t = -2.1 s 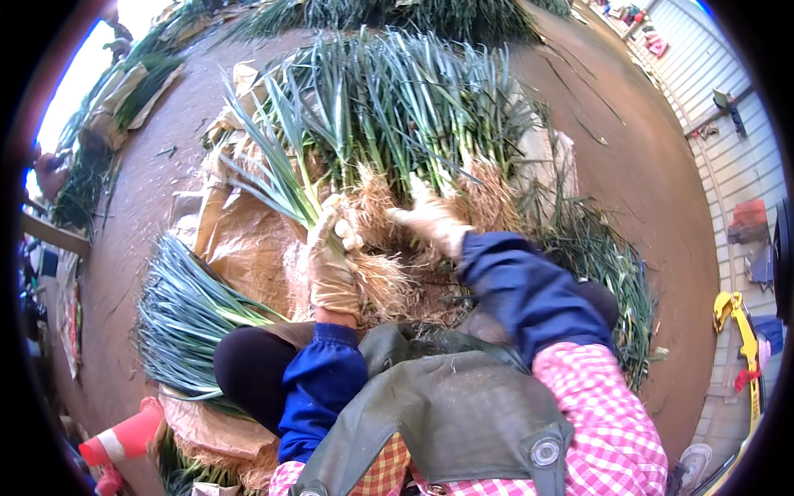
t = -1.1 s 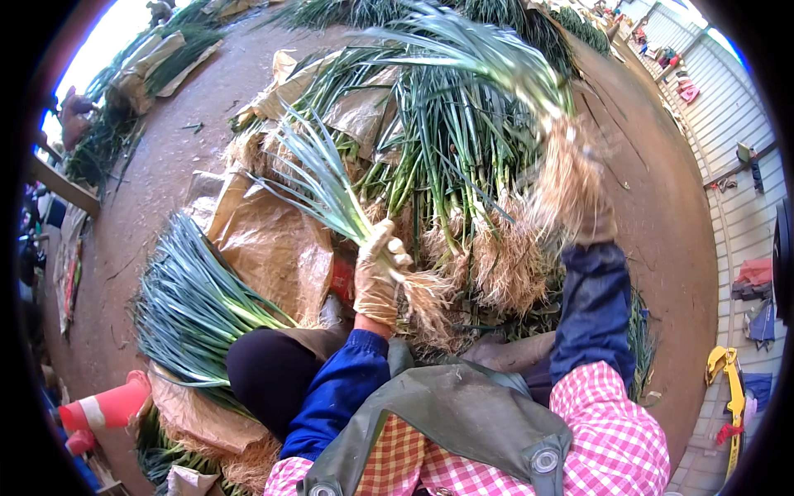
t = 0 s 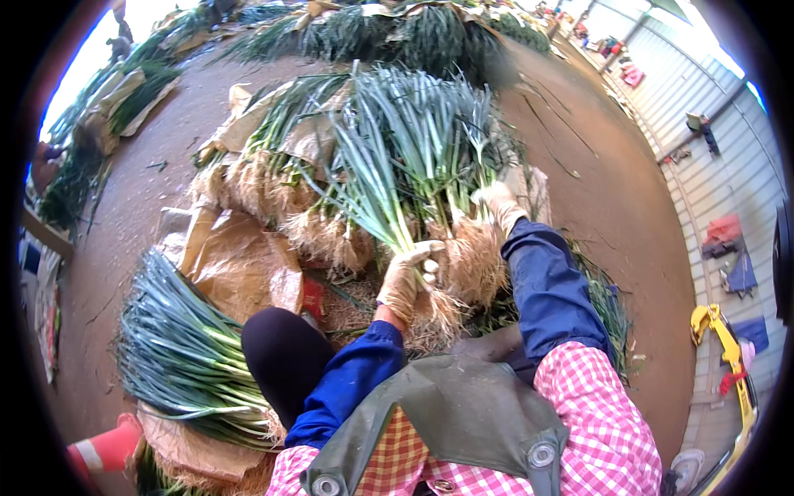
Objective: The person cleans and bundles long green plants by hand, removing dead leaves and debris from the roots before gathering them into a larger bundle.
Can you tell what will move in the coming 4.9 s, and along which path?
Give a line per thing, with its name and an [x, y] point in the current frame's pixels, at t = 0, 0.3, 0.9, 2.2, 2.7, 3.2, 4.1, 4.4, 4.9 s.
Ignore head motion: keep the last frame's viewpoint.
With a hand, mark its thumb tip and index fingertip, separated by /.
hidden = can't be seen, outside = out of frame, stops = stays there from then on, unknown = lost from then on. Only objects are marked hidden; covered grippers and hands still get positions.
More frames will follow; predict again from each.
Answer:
bunch of green onions: [388, 226] [386, 230] [394, 233] [379, 243] [397, 241] [408, 227] [418, 240] [395, 238] [384, 250]
single green onion: [480, 161] [493, 164] [433, 236] hidden hidden hidden hidden hidden hidden
left hand: [430, 251]/[437, 244] [421, 252]/[432, 247] [430, 259]/[433, 261] [418, 266]/[430, 262] [427, 266]/[435, 266] [427, 264]/[433, 262] [449, 265]/[455, 264] [430, 265]/[431, 261] [424, 268]/[434, 264]
right hand: [474, 195]/[479, 197] [504, 192]/[490, 194] [443, 287]/[451, 282] [588, 286]/[586, 294] [445, 219]/[446, 219] [438, 240]/[434, 240] [673, 322]/[664, 322] [573, 259]/[567, 258] [458, 220]/[444, 218]

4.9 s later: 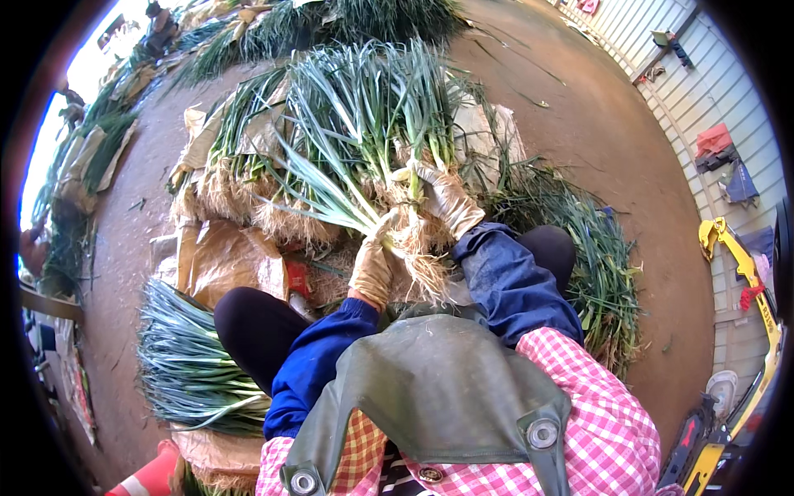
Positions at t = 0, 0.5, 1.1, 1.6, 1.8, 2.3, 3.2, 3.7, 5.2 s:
bunch of green onions: [350, 207] [368, 208] [369, 210] [370, 209] [360, 214] [366, 214] [354, 218] [338, 225] [331, 186]
loose green onion leaf: hidden hidden hidden hidden hidden hidden [422, 185] [538, 185] hidden
left hand: [391, 216]/[402, 211] [417, 239]/[420, 232] [409, 241]/[411, 237] [401, 234]/[406, 230] [390, 240]/[394, 239] [397, 245]/[403, 234] [395, 252]/[382, 227] [375, 240]/[372, 231] [360, 209]/[367, 201]
right hand: [416, 163]/[404, 165] [409, 202]/[420, 204] [399, 231]/[399, 227] [403, 226]/[394, 232] [427, 211]/[424, 222] [396, 233]/[377, 235] [395, 258]/[399, 253] [552, 209]/[552, 217] [428, 171]/[429, 169]

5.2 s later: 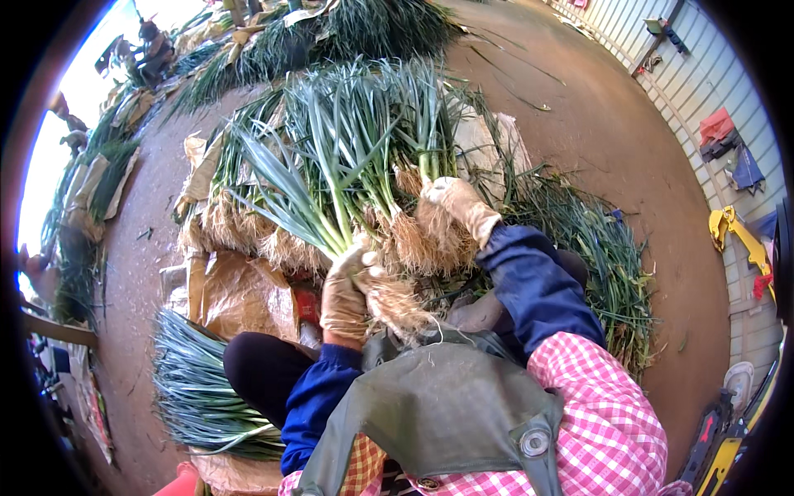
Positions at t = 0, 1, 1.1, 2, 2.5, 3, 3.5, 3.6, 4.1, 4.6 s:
bunch of green onions: [325, 227] [359, 247] [364, 243] [360, 241] [367, 243] [362, 244] [375, 239] [362, 244] [365, 239] [368, 237]
loose green onion leaf: hidden hidden hidden hidden hidden hidden [397, 180] [381, 189] [394, 155] hidden
left hand: [356, 249]/[363, 238] [389, 269]/[390, 267] [396, 269]/[396, 259] [387, 255]/[400, 255] [398, 265]/[406, 261] [403, 264]/[402, 265] [412, 258]/[410, 260] [401, 259]/[400, 260] [400, 257]/[409, 252] [393, 257]/[404, 253]
right hand: [426, 197]/[426, 195] [394, 237]/[401, 241] [420, 215]/[421, 223] [398, 251]/[392, 253] [390, 279]/[387, 279] [416, 193]/[414, 203] [391, 208]/[399, 210] [384, 224]/[385, 229] [404, 182]/[392, 191] [367, 204]/[377, 214]

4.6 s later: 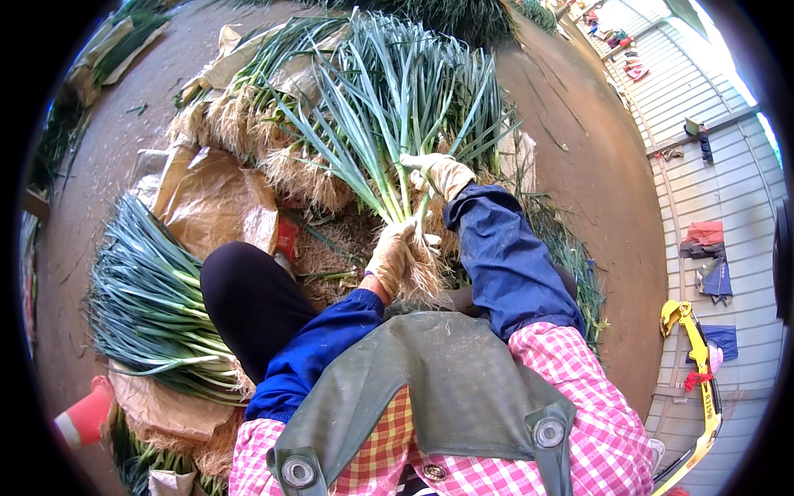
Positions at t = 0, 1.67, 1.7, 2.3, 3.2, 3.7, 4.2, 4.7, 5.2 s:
left hand: [413, 218]/[423, 218] [421, 220]/[422, 220] [427, 223]/[429, 223] [422, 235]/[430, 233] [424, 228]/[437, 228] [420, 226]/[430, 226] [419, 231]/[426, 228] [422, 219]/[436, 220] [426, 234]/[429, 229]
right hand: [400, 158]/[404, 172] [466, 221]/[472, 219] [467, 224]/[472, 221] [436, 182]/[427, 196] [423, 248]/[416, 247] [402, 183]/[392, 166] [373, 139]/[376, 144] [556, 187]/[558, 191] [431, 177]/[443, 178]

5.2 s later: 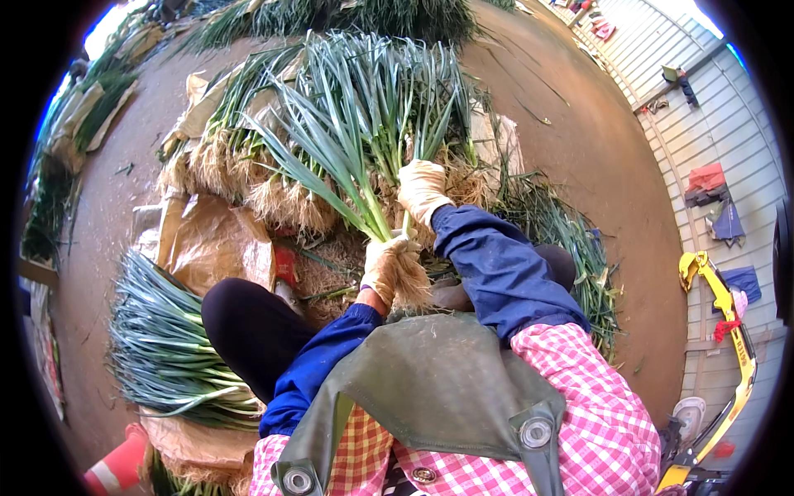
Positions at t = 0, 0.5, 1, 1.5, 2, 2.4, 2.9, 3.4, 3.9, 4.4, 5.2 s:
bunch of green onions: [366, 205] [361, 201] [371, 200] [379, 179] [363, 208] [373, 206] [355, 198] [358, 207] [351, 205] [353, 198] [340, 205]
single green onion: hidden hidden hidden [501, 136] [441, 175] [443, 177] [425, 126] [440, 155] stops
left hand: [405, 237]/[409, 232] [378, 241]/[388, 230] [400, 224]/[414, 218] [398, 210]/[411, 204] [387, 236]/[392, 233] [399, 240]/[403, 234] [378, 228]/[387, 225] [386, 233]/[390, 224] [381, 233]/[384, 222] [378, 229]/[378, 213] [367, 236]/[364, 225]
right hand: [400, 180]/[412, 179] [373, 248]/[377, 255] [458, 283]/[453, 276] [482, 179]/[486, 180] [399, 262]/[393, 251] [410, 217]/[406, 222] [422, 158]/[436, 136] [384, 196]/[392, 200] [380, 236]/[386, 235] [449, 286]/[450, 282] [392, 309]/[397, 313]

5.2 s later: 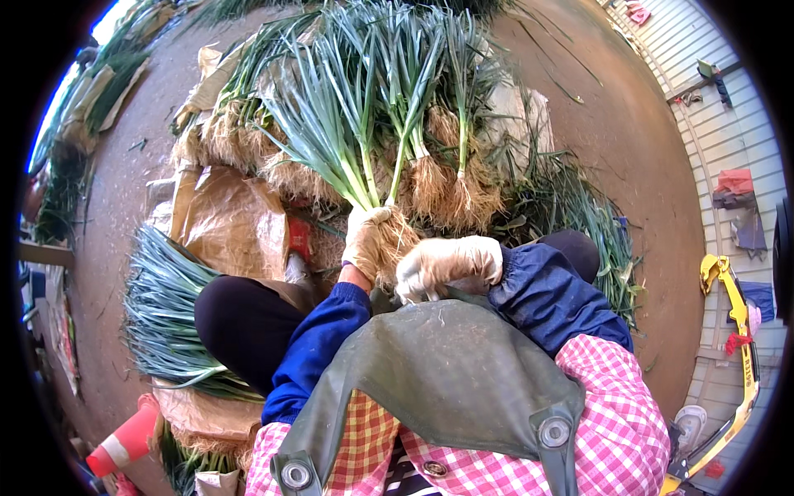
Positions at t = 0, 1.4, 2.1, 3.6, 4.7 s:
bunch of green onions: [360, 176] [369, 182] [373, 179] [368, 173] [385, 169]
left hand: [387, 210]/[384, 197] [391, 212]/[395, 207] [409, 213]/[406, 212] [393, 211]/[404, 201] [419, 219]/[421, 212]
right hand: [406, 291]/[412, 295] [388, 236]/[389, 240] [402, 142]/[403, 144] [404, 209]/[404, 215] [409, 200]/[422, 200]

